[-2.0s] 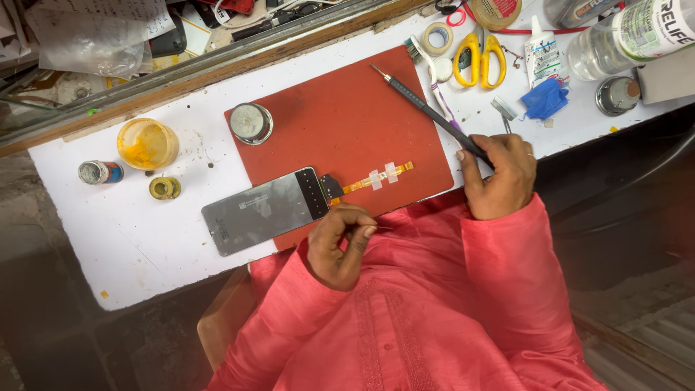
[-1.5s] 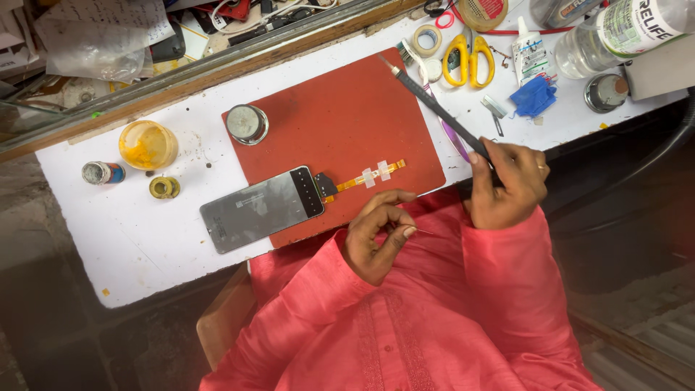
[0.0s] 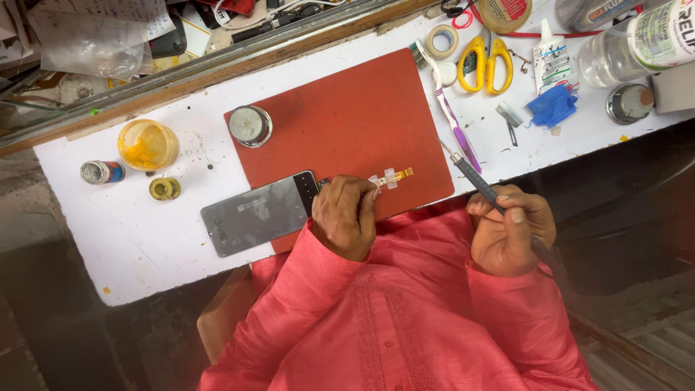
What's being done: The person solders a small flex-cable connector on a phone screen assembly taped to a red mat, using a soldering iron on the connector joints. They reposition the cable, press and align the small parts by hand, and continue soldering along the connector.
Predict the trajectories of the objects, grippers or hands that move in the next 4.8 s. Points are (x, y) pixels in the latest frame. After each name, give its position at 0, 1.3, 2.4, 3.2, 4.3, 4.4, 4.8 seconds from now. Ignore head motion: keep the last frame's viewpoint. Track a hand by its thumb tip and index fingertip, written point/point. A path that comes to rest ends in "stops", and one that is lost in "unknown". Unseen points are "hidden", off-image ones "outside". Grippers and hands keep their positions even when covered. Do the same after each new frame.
black soldering iron: (492, 197) (460, 225) (438, 230) (435, 229) (435, 231) (435, 230) (444, 228)
right hand: (518, 212)/(503, 203) (438, 216)/(446, 204) (419, 218)/(430, 210) (418, 218)/(427, 209) (416, 218)/(425, 209) (417, 218)/(427, 210) (421, 214)/(433, 207)

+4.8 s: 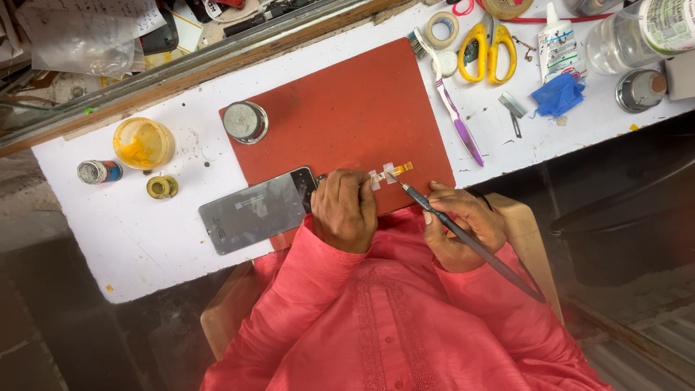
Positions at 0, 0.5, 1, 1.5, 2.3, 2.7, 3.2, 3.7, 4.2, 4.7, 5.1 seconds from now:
black soldering iron: (447, 222) (439, 222) (433, 224) (433, 224) (431, 225) (430, 225) (443, 221) (444, 220) (442, 220) (433, 220) (434, 219)
right hand: (424, 207)/(436, 201) (421, 211)/(429, 203) (415, 212)/(422, 203) (414, 213)/(422, 202) (412, 214)/(419, 204) (411, 212)/(419, 202) (422, 207)/(432, 200) (422, 205)/(433, 199) (421, 208)/(429, 200) (413, 204)/(421, 196) (415, 203)/(423, 197)

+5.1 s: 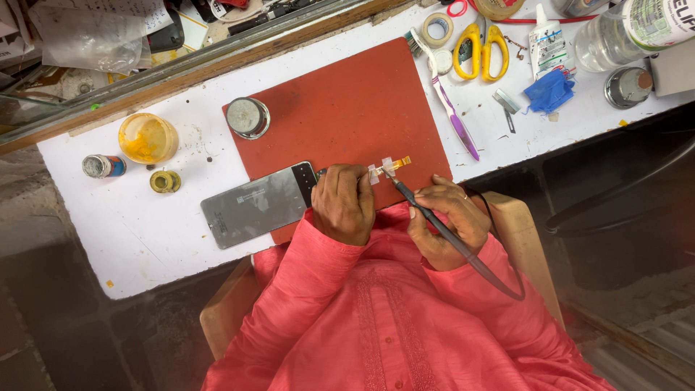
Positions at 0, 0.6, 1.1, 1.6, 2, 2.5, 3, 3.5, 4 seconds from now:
left hand: (366, 172)/(362, 173) (365, 173)/(363, 173) (367, 172)/(363, 173) (365, 173)/(363, 173) (365, 173)/(363, 173) (365, 175)/(364, 163) (359, 189)/(376, 165) (362, 174)/(363, 165) (362, 161)/(351, 160)

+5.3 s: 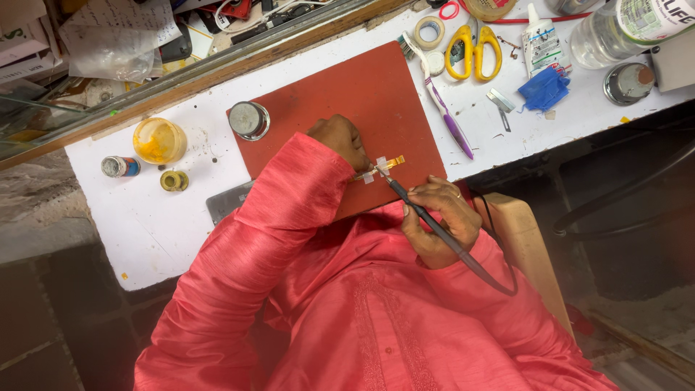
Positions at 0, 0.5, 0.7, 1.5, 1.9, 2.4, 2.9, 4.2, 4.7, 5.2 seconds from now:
left hand: (369, 170)/(354, 165) (370, 171)/(355, 164) (369, 169)/(355, 163) (368, 171)/(354, 164) (367, 165)/(353, 162) (368, 170)/(355, 164) (367, 169)/(352, 164) (361, 161)/(359, 160) stops

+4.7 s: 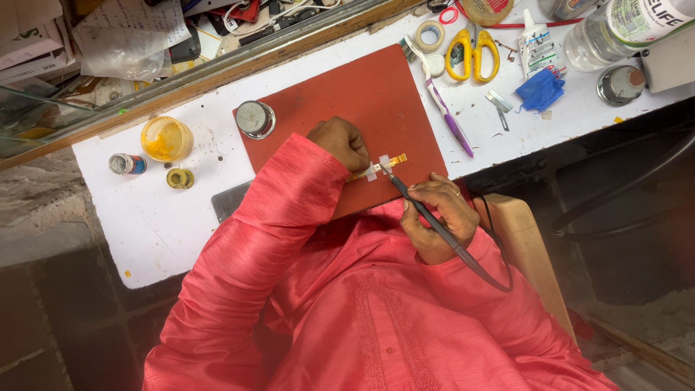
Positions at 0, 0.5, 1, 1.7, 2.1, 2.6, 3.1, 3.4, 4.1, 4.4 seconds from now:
black soldering iron: (427, 215) (437, 214) (442, 211) (441, 212) (441, 211) (451, 212) stops
right hand: (407, 201)/(413, 191) (415, 198)/(421, 191) (419, 196)/(425, 189) (418, 196)/(425, 190) (418, 197)/(425, 189) (427, 197)/(439, 188) (428, 200)/(439, 191) stops

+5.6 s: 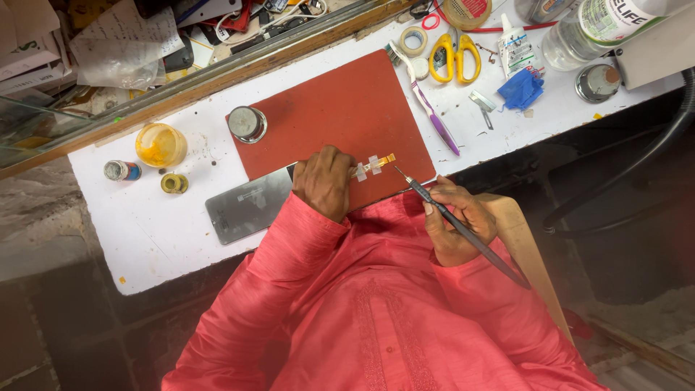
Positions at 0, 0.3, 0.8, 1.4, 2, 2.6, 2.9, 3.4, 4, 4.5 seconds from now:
black soldering iron: (448, 216) (452, 215) (487, 183) (493, 202) (553, 215) (531, 203) (464, 209) (423, 218) (414, 219) (413, 218)
small narrow metal blade: (486, 118) (486, 118) (486, 118) (486, 118) (476, 102) (401, 150) (360, 176) stops
left hand: (349, 170)/(352, 165) (344, 170)/(349, 162) (349, 231)/(351, 222) (384, 254)/(385, 250) (483, 144)/(470, 95) (376, 192)/(378, 181) (355, 179)/(352, 178) (362, 181)/(358, 183) stops
right hand: (426, 202)/(436, 194) (429, 203)/(439, 195) (471, 177)/(478, 167) (476, 191)/(484, 179) (552, 211)/(566, 200) (532, 204)/(541, 196) (454, 202)/(465, 192) (408, 212)/(416, 202) (397, 208)/(402, 198) (395, 207)/(400, 198)

